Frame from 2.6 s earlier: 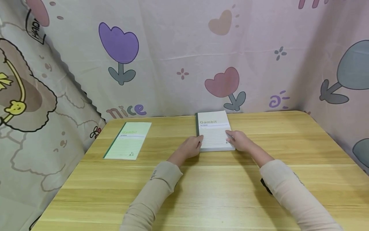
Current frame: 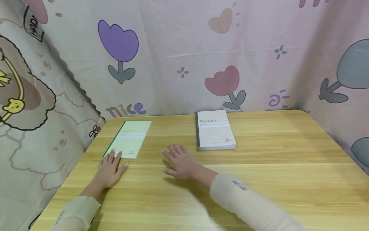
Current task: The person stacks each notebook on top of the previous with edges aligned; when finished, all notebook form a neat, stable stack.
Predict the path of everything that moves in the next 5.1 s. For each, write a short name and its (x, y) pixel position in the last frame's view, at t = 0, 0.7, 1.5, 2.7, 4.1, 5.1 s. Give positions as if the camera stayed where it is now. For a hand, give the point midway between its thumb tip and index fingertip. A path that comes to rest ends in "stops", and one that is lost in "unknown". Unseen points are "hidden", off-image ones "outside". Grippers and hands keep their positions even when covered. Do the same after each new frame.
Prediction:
light green notebook: (128, 139) (130, 140) (136, 142) (149, 143) (163, 146) (176, 149)
left hand: (119, 159) (122, 162) (131, 166) (140, 169) (157, 175) (172, 181)

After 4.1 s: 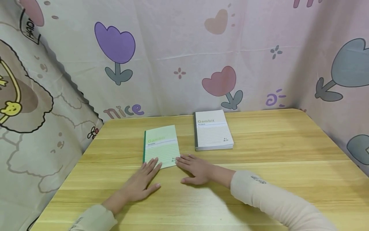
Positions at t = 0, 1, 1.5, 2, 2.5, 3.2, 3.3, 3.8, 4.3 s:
light green notebook: (161, 146) (174, 149) (175, 150) (174, 150) (175, 150) (175, 148) (175, 148) (174, 145) (178, 137)
left hand: (156, 175) (171, 181) (159, 162) (161, 166) (156, 163) (153, 158) (154, 158) (152, 154) (157, 149)

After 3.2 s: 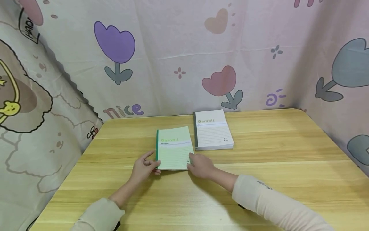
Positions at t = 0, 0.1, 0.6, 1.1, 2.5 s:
light green notebook: (175, 148) (175, 148) (174, 145) (178, 137) (210, 122)
left hand: (153, 158) (154, 158) (152, 154) (157, 149) (192, 132)
right hand: (184, 164) (184, 163) (185, 155) (192, 147) (224, 131)

